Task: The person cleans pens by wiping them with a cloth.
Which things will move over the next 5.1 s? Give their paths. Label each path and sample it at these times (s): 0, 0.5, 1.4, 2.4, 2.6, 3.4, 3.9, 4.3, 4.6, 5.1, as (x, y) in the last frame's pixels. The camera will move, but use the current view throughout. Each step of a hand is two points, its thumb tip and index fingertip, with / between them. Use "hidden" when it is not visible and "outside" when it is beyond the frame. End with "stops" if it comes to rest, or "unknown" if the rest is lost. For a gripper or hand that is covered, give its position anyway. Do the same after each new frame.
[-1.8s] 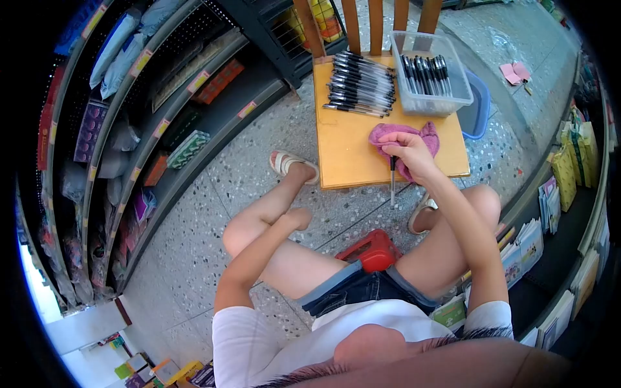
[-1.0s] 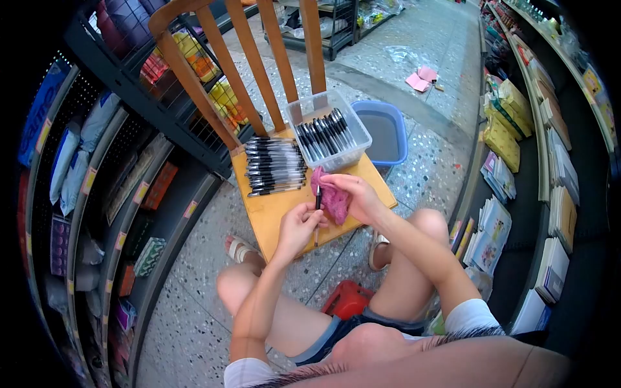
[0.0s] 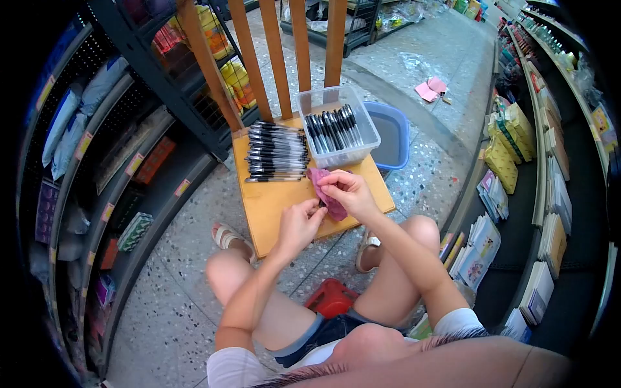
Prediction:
pink cloth: (330, 194) (329, 196) (321, 189) (334, 182) (329, 184) (318, 195) (316, 203) (316, 206) (312, 205) (310, 206)
clear pen with black cap: (318, 208) (317, 206) (319, 204) (337, 194) (334, 194) (323, 187) (313, 199) (314, 208) (310, 204) (299, 202)
left hand: (324, 210)/(321, 207) (319, 209)/(314, 204) (322, 206)/(327, 208) (335, 219)/(337, 213) (334, 221)/(336, 214) (331, 217)/(335, 215) (293, 181)/(299, 177) (306, 190)/(307, 192) (298, 183)/(302, 185) (280, 176)/(282, 178)
right hand: (327, 187)/(322, 185) (326, 180)/(323, 174) (329, 176)/(318, 170) (343, 166)/(334, 158) (338, 168)/(328, 159) (325, 183)/(315, 178) (314, 196)/(307, 203) (311, 197)/(301, 200) (308, 198)/(301, 203) (305, 212)/(303, 215)

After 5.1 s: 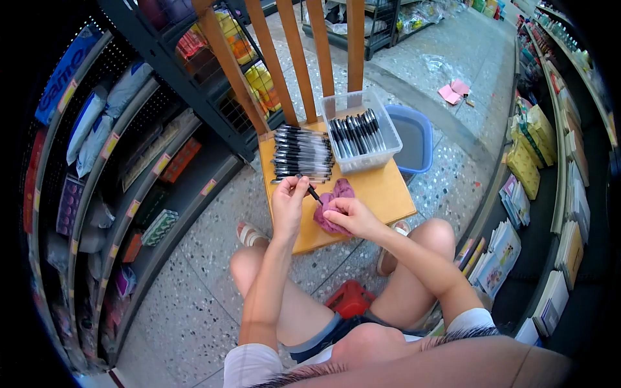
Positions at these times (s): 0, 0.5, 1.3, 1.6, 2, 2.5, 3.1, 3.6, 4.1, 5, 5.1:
clear pen with black cap: (322, 204) (323, 202) (306, 194) (308, 194) (306, 195) (308, 191) (327, 200) (303, 182) (321, 183) (375, 124) (375, 126)
left hand: (304, 179)/(306, 181) (306, 179)/(309, 181) (286, 173)/(288, 175) (287, 174)/(289, 175) (284, 175)/(288, 173) (283, 172)/(288, 169) (314, 181)/(317, 181) (285, 171)/(289, 169) (294, 165)/(296, 162) (364, 96)/(363, 96) (366, 99)/(364, 100)
right hand: (328, 213)/(326, 216) (327, 210)/(326, 220) (328, 217)/(332, 220) (329, 213)/(337, 216) (330, 224)/(338, 220) (340, 214)/(339, 216) (333, 206)/(327, 202) (346, 208)/(342, 201) (353, 202)/(350, 191) (398, 142)/(399, 138) (398, 139)/(398, 136)

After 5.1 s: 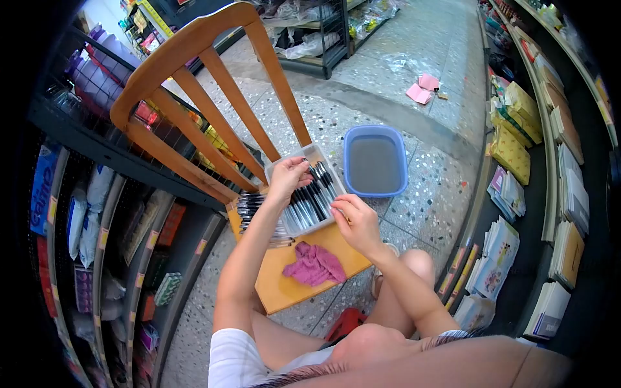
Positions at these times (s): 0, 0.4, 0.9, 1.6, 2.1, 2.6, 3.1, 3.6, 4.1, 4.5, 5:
clear pen with black cap: (274, 245) (274, 245) (274, 245) (274, 245) (272, 251) (265, 268) (267, 271) (290, 272) (302, 276) stops
left hand: (306, 161)/(307, 159) (318, 167)/(314, 168) (314, 165)/(313, 166) (250, 255)/(252, 249) (266, 257)/(264, 256) (261, 271)/(257, 268) (263, 279)/(260, 270) (285, 282)/(284, 271) (301, 281)/(300, 274) (301, 280)/(300, 271) (302, 286)/(301, 274)
right hand: (338, 211)/(338, 206) (339, 207)/(338, 205) (338, 208)/(339, 206) (294, 269)/(293, 265) (294, 287)/(287, 279) (312, 268)/(314, 265) (307, 273)/(307, 264) (296, 258)/(287, 261) (295, 266)/(290, 255) (302, 257)/(296, 250) (304, 256)/(298, 254)

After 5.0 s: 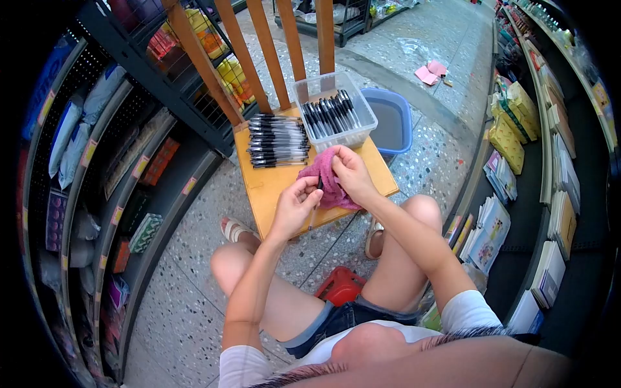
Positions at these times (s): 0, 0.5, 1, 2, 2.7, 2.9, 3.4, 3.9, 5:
pink cloth: (330, 179) (326, 182) (328, 180) (332, 175) (328, 177) (321, 182) (310, 195) (304, 201) (308, 201)
clear pen with black cap: (316, 195) (311, 187) (310, 191) (324, 174) (329, 167) (321, 164) (306, 182) (303, 190) (294, 188)
left hand: (322, 194)/(321, 183) (316, 189)/(310, 177) (315, 194)/(310, 191) (322, 187)/(325, 187) (326, 195)/(327, 191) (321, 195)/(324, 193) (281, 167)/(285, 162) (290, 169)/(296, 163) (278, 165)/(279, 164)
right hand: (330, 158)/(324, 155) (324, 163)/(321, 151) (329, 158)/(324, 150) (332, 157)/(327, 146) (334, 156)/(328, 147) (326, 167)/(319, 159) (313, 186)/(303, 184) (308, 191)/(297, 185) (303, 193)/(292, 192)

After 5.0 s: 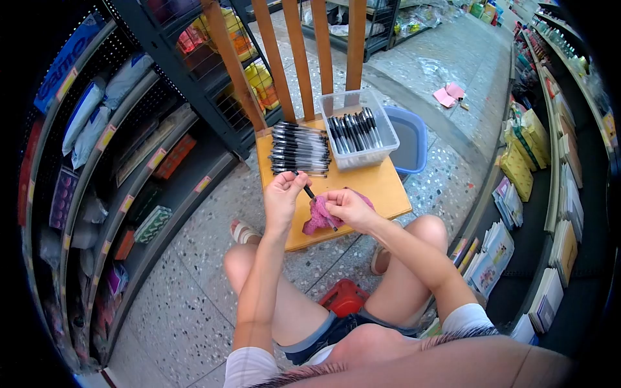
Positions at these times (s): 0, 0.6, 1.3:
clear pen with black cap: (315, 200) (296, 187) (294, 182)
left hand: (304, 175)/(303, 175) (278, 167)/(285, 162) (276, 169)/(273, 177)
right hand: (323, 205)/(313, 203) (324, 214)/(313, 211) (334, 195)/(325, 193)

